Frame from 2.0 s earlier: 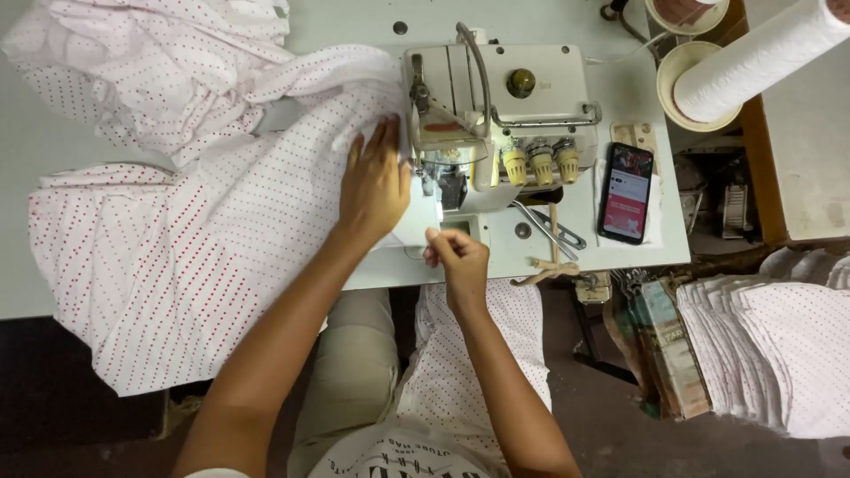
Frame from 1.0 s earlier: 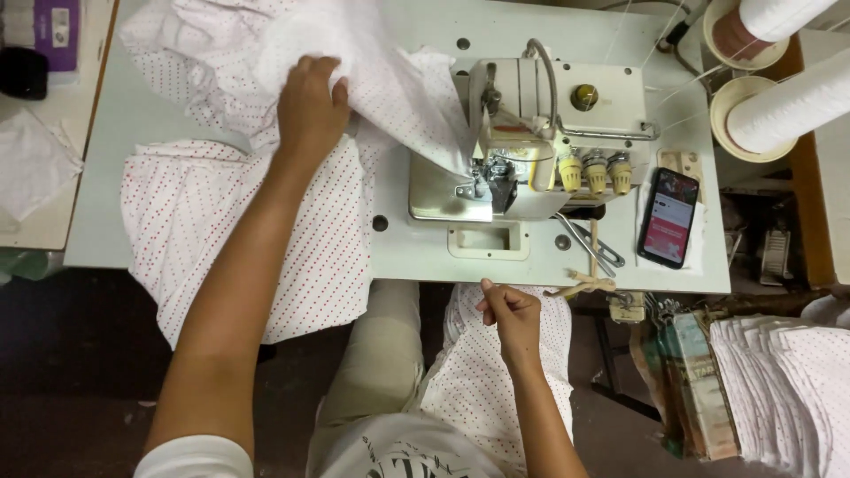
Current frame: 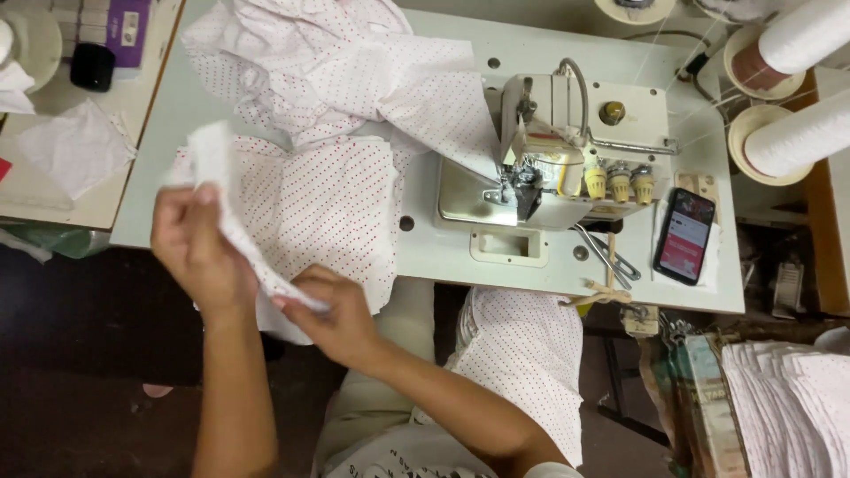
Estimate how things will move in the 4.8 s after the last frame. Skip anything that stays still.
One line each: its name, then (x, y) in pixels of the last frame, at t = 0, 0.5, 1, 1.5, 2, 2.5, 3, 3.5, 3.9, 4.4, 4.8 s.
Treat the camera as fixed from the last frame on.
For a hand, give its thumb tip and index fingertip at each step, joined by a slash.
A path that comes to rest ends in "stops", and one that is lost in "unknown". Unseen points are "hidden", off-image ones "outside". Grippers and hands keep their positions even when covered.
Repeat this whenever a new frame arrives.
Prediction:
large white red-dotted fabric panel: (239, 232) (388, 285) (407, 264) (407, 264) (407, 264) (407, 264) (407, 264) (407, 264) (399, 264) (452, 290) (467, 290)
white red-dotted fabric panel: hidden hidden (516, 374) (523, 381) (523, 382) (524, 376) (587, 393) (419, 300) (436, 273) (452, 327) (460, 351)
left hand: (203, 184)/(208, 208) (481, 215)/(488, 191) (486, 307)/(478, 310) (468, 421)/(468, 407) (471, 418)/(467, 400) (507, 335)/(505, 327) (476, 360)/(487, 356) (518, 206)/(514, 201) (509, 218)/(497, 210) (472, 278)/(483, 279) (409, 261)/(410, 250)
right hand: (279, 306)/(277, 302) (477, 305)/(470, 305) (529, 341)/(523, 337) (554, 382)/(549, 379) (553, 438)/(545, 427) (555, 406)/(563, 394) (607, 470)/(601, 472) (496, 338)/(494, 333) (488, 275)/(493, 270) (521, 359)/(520, 343) (587, 364)/(585, 356)

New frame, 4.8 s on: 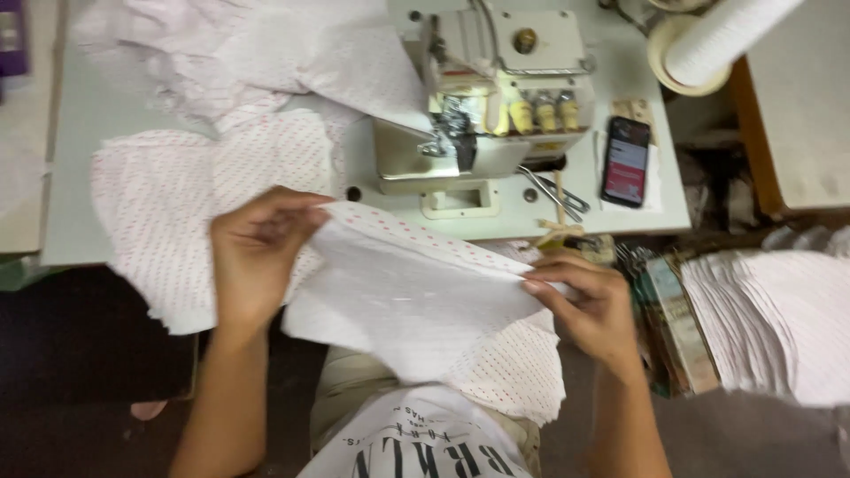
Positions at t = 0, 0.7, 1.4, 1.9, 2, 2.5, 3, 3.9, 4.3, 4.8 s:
large white red-dotted fabric panel: (405, 239) (368, 249) (379, 214) (380, 225) (379, 224) (383, 216) (383, 203) (305, 207) stops
white red-dotted fabric panel: (405, 299) (378, 278) (410, 208) (409, 207) (409, 207) (425, 212) (404, 188) (379, 188) stops
left hand: (330, 215)/(328, 202) (278, 173)/(306, 172) (464, 197)/(460, 192) (444, 178)/(445, 161) (446, 173)/(449, 152) (456, 165)/(457, 143) (389, 128)/(368, 102) (400, 260)/(417, 262) (427, 191)/(434, 169) (445, 214)/(434, 164)
right hand: (527, 287)/(525, 280) (504, 336)/(514, 315) (426, 210)/(441, 200) (456, 194)/(443, 206) (452, 196)/(447, 203) (478, 190)/(472, 191) (440, 195)/(441, 196) (419, 228)/(421, 228) (436, 235)/(426, 239) (428, 245)/(429, 252)

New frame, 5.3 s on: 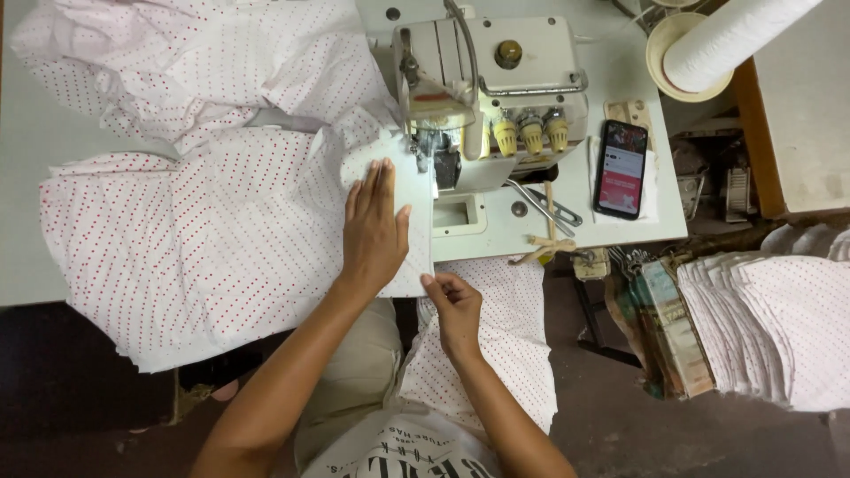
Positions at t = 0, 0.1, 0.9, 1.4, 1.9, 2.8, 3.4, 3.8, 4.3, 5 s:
large white red-dotted fabric panel: (286, 226) (286, 220) (279, 119) (277, 36) (277, 86) stops
white red-dotted fabric panel: (365, 206) (365, 196) (349, 116) (331, 39) (346, 66) stops
large white red-dotted fabric panel: hidden hidden hidden (241, 232) (234, 239) (328, 281) (344, 255) stops
left hand: (407, 206)/(393, 166) (406, 185)/(390, 143) (326, 105)/(325, 112) (276, 17)/(268, 14) (290, 181)/(290, 177) (410, 191)/(408, 162) (407, 375)/(429, 370) (416, 386)/(430, 385) (421, 393)/(428, 390) (458, 311)/(455, 312)
right hand: (421, 273)/(420, 276) (424, 255)/(423, 259) (456, 219)/(453, 248) (438, 262)/(438, 295) (339, 264)/(345, 270) (420, 308)/(424, 293) (515, 332)/(514, 324) (500, 366)/(496, 359) (509, 367)/(505, 359) (516, 351)/(508, 344)

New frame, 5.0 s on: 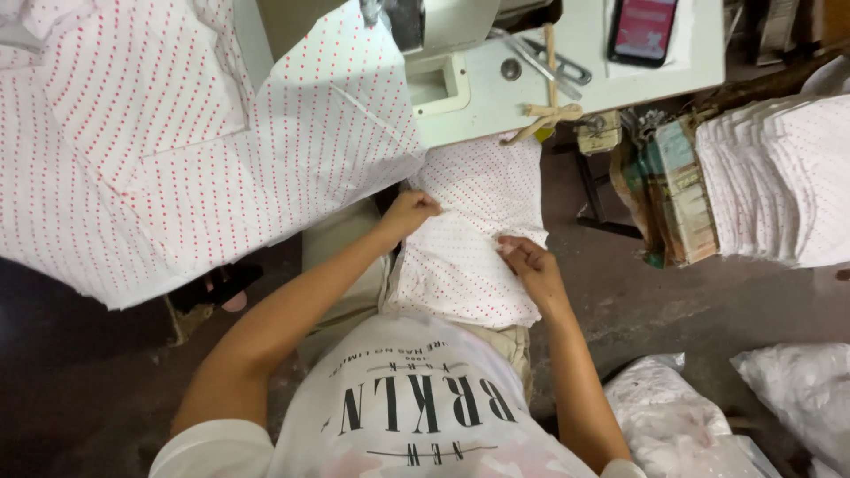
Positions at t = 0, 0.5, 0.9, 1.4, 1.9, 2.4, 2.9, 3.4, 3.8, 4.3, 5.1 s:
large white red-dotted fabric panel: (292, 159) (292, 159) (292, 159) (292, 159) (292, 159) (292, 159) (292, 159) (292, 159) (290, 180) (269, 211) (307, 186)
white red-dotted fabric panel: (471, 246) (476, 243) (477, 242) (481, 244) (480, 242) (497, 234) (539, 258) (311, 226) (329, 182) (206, 348) (249, 299)
left hand: (442, 208)/(439, 209) (423, 280)/(432, 274) (423, 276)/(430, 272) (422, 269)/(431, 266) (428, 272)/(430, 266) (537, 203)/(536, 202) (421, 230)/(417, 211) (347, 51)/(329, 38) (359, 56)/(337, 58) (49, 229)/(13, 232) (150, 136)/(180, 145)
right hand: (506, 246)/(497, 239) (427, 310)/(413, 292) (419, 296)/(420, 273) (421, 287)/(421, 274) (419, 298)/(417, 300) (481, 256)/(515, 219) (537, 326)/(521, 311) (414, 208)/(413, 202) (393, 153)/(395, 153) (457, 288)/(454, 268) (394, 310)/(388, 269)

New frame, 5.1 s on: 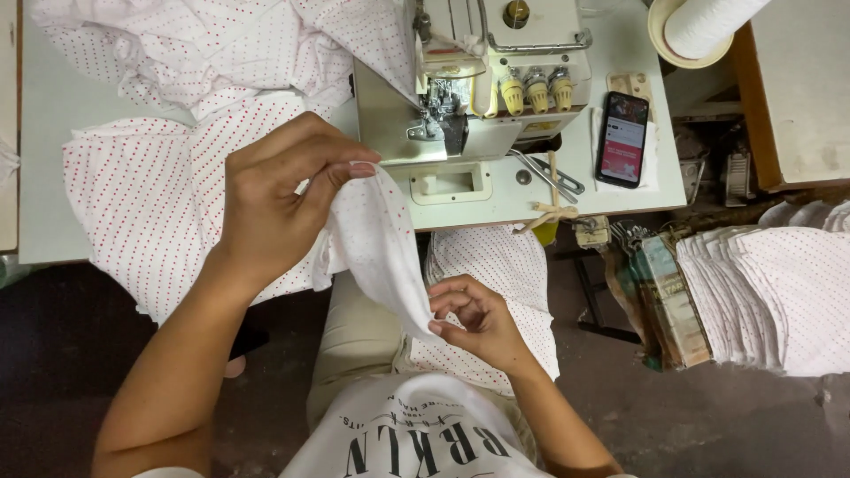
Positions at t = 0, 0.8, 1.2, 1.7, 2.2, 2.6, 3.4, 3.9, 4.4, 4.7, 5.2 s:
large white red-dotted fabric panel: (379, 226) (381, 212) (394, 294) (407, 233) (426, 238) (464, 258) (318, 219) (365, 206) (358, 207) (293, 165) (292, 157)
white red-dotted fabric panel: (372, 259) (367, 230) (411, 267) (412, 266) (418, 256) (483, 290) (383, 204) (408, 196) (390, 171) (342, 154) (340, 122)
left hand: (356, 155)/(372, 160) (361, 140)/(372, 146) (250, 230)/(277, 247) (321, 198)/(329, 191) (325, 212)/(320, 199) (352, 224)/(358, 216) (418, 143)/(406, 145) (443, 153)/(443, 132) (377, 216)/(355, 183) (411, 177)/(409, 139) (406, 97)/(390, 57)
right hand: (430, 329)/(431, 293) (434, 307)/(425, 290) (534, 322)/(526, 306) (520, 278)/(496, 260) (553, 295)/(555, 285) (580, 313)/(590, 303) (413, 204)/(423, 188) (466, 182)/(470, 178) (432, 175)/(438, 168) (427, 222)/(426, 225) (433, 163)/(434, 176)

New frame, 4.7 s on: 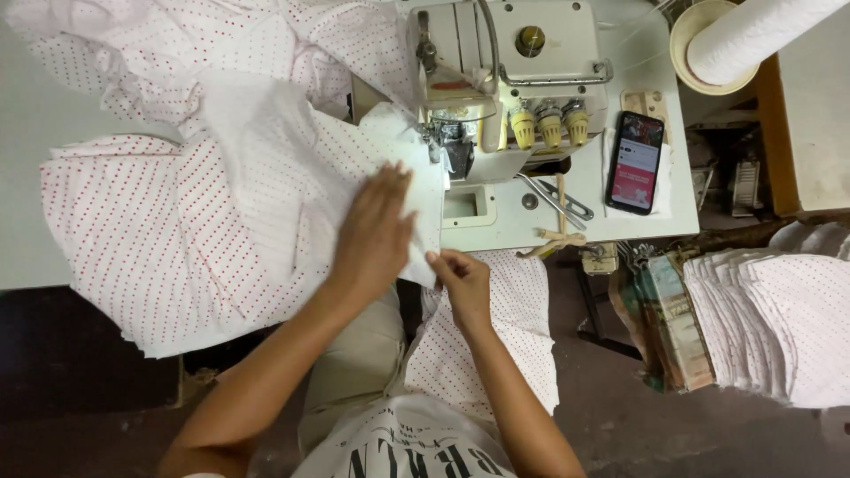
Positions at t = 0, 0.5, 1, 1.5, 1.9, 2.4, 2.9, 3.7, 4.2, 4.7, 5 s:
large white red-dotted fabric panel: (286, 199) (284, 191) (300, 150) (300, 54) (326, 69) stops
white red-dotted fabric panel: (339, 186) (336, 152) (353, 126) (337, 56) (367, 78) stops
large white red-dotted fabric panel: hidden hidden hidden (251, 233) (249, 235) (107, 261) (301, 291) (353, 256) stops
white red-dotted fabric panel: hidden hidden hidden (452, 362) (452, 362) (452, 362) (452, 362) (486, 342) (489, 342) (462, 389) (423, 312)
left hand: (412, 216)/(410, 175) (408, 124)/(392, 82) (344, 110)/(312, 91) (260, 19)/outside (292, 176)/(292, 173) (47, 264)/(32, 268) (393, 187)/(397, 183) (407, 377)/(425, 374) (490, 309)/(483, 309) (395, 339)/(404, 336) (443, 190)/(422, 199)
right hand: (428, 255)/(427, 257) (436, 194)/(437, 209) (471, 223)/(470, 248) (463, 275)/(465, 299) (410, 280)/(420, 301) (182, 336)/(184, 325) (400, 300)/(394, 302) (521, 333)/(514, 327) (496, 374)/(503, 347) outside/(485, 476) (467, 347)/(504, 368)

